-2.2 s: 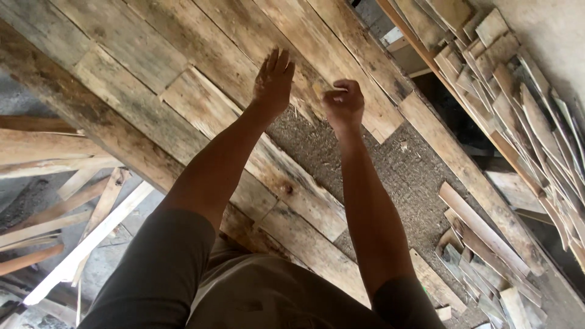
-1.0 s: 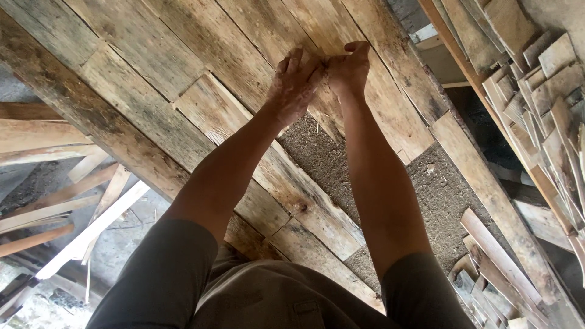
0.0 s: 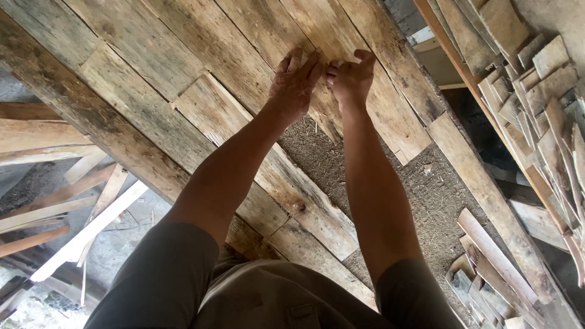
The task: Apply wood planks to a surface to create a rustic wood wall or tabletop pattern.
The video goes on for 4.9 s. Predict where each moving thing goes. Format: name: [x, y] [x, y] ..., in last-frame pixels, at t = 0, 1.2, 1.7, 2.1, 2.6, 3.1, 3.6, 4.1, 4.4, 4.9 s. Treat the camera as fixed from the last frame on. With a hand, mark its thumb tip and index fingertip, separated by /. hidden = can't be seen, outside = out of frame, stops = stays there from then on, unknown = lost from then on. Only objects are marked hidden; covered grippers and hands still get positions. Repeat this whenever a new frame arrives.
left hand: [301, 88]/[320, 57] [300, 91]/[326, 54] [317, 84]/[319, 47] [320, 85]/[316, 45] [324, 154]/[318, 120] [300, 268]/[314, 252] [324, 295]/[333, 279] [331, 304]/[340, 289] [341, 308]/[348, 290] [350, 312]/[357, 294]
right hand: [341, 62]/[353, 53] [333, 91]/[339, 51] [330, 93]/[335, 49] [342, 104]/[349, 68] [358, 237]/[377, 223] [368, 301]/[378, 300] outside outside outside outside

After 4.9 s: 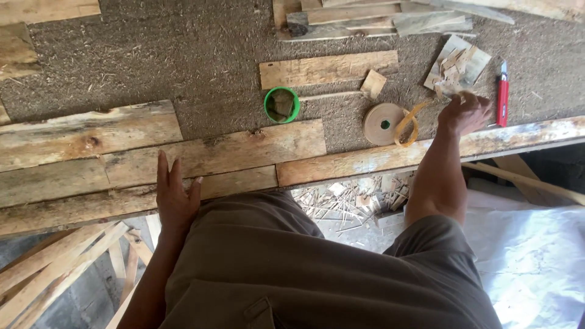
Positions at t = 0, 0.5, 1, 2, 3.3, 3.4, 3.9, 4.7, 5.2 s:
short brown paper tape strip: hidden [449, 98] [397, 101] [262, 111] [268, 112] [269, 112] [267, 114] [235, 118] [161, 90]
left hand: [199, 178]/[178, 159] [198, 175]/[177, 157] [197, 174]/[178, 151] [251, 107]/[249, 116] [265, 111]/[261, 98] [263, 109]/[259, 97] [260, 109]/[250, 95] [227, 113]/[218, 96] [150, 88]/[134, 67]
right hand: [455, 98]/[457, 96] [450, 100]/[454, 101] [478, 102]/[476, 106] [272, 109]/[285, 85] [275, 111]/[286, 88] [274, 110]/[284, 88] [289, 114]/[279, 97] [247, 124]/[245, 102] [167, 89]/[167, 79]

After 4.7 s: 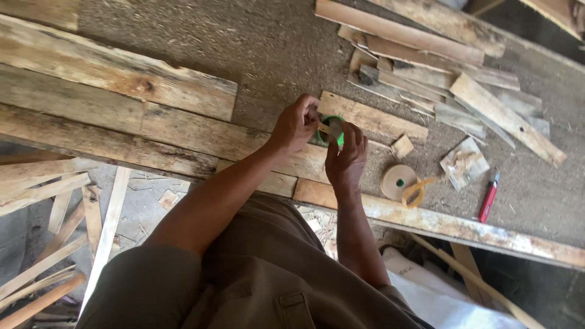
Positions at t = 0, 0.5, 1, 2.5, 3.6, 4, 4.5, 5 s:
short brown paper tape strip: [324, 129] [272, 80] [242, 14] outside outside outside outside outside
left hand: [316, 122]/[316, 105] [265, 75]/[259, 53] [226, 13]/outside outside outside outside outside outside
right hand: [333, 138]/[342, 120] [280, 82]/[283, 74] [251, 16]/[257, 8] outside outside outside outside outside

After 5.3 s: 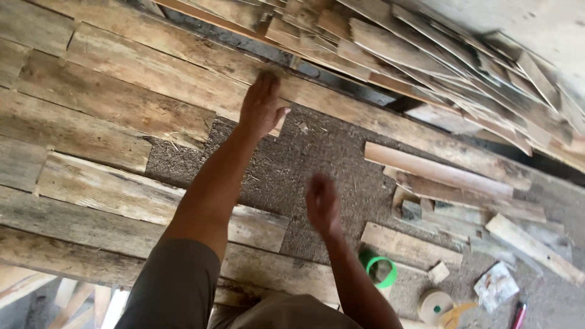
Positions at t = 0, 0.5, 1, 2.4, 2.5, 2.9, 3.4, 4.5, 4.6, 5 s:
short brown paper tape strip: hidden hidden hidden [507, 298] [499, 297] [457, 294] [413, 282] [393, 255] [393, 255] [401, 264]
left hand: [288, 109]/[276, 73] [316, 248]/[315, 227] [329, 293]/[331, 271] [337, 301]/[339, 279] [342, 301]/[344, 279] [409, 302]/[406, 287] [411, 281]/[405, 279] [383, 245]/[363, 231] [384, 246]/[363, 233] [399, 258]/[396, 247]
right hand: [310, 186]/[313, 181] [360, 299]/[363, 295] [475, 316]/[485, 319] [506, 288]/[509, 293] [510, 291]/[511, 293] [464, 292]/[466, 290] [424, 289]/[425, 277] [404, 258]/[423, 261] [409, 263]/[426, 263] [409, 265]/[425, 259]

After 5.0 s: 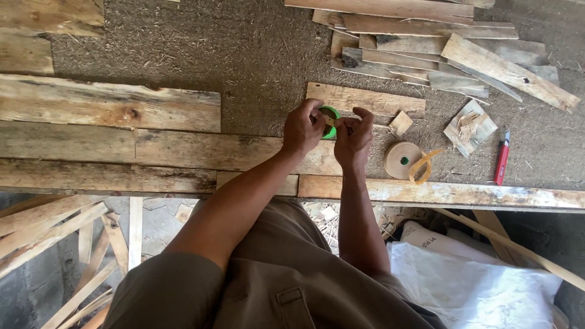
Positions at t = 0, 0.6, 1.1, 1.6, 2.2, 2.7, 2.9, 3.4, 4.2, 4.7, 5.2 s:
short brown paper tape strip: [330, 122] [328, 119] [324, 119] [279, 93] outside outside outside outside outside outside outside
left hand: [326, 114]/[321, 104] [324, 115]/[317, 103] [314, 113]/[308, 102] [277, 90]/[266, 79] [161, 25]/[153, 13] outside outside outside outside outside outside
right hand: [339, 121]/[355, 111] [350, 141]/[347, 112] [340, 151]/[336, 117] [288, 92]/[292, 90] outside outside outside outside outside outside outside

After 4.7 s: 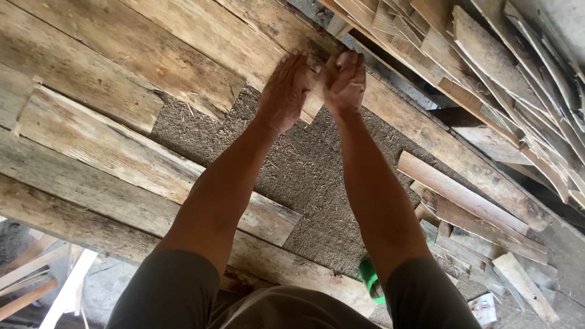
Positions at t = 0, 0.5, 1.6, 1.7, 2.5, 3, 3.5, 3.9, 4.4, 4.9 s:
left hand: [311, 87]/[307, 52] [312, 90]/[308, 53] [308, 90]/[305, 55] [309, 91]/[305, 54] [279, 104]/[259, 67] [267, 121]/[241, 83] [301, 207]/[306, 165] [293, 195]/[276, 162] [247, 298]/[246, 296] outside/[206, 316]
right hand: [321, 65]/[341, 61] [321, 63]/[341, 60] [317, 81]/[340, 59] [319, 84]/[338, 63] [313, 216]/[320, 205] [312, 223]/[316, 212] [311, 244]/[316, 232] [315, 281]/[319, 271] [319, 297]/[322, 294] [342, 141]/[346, 121]

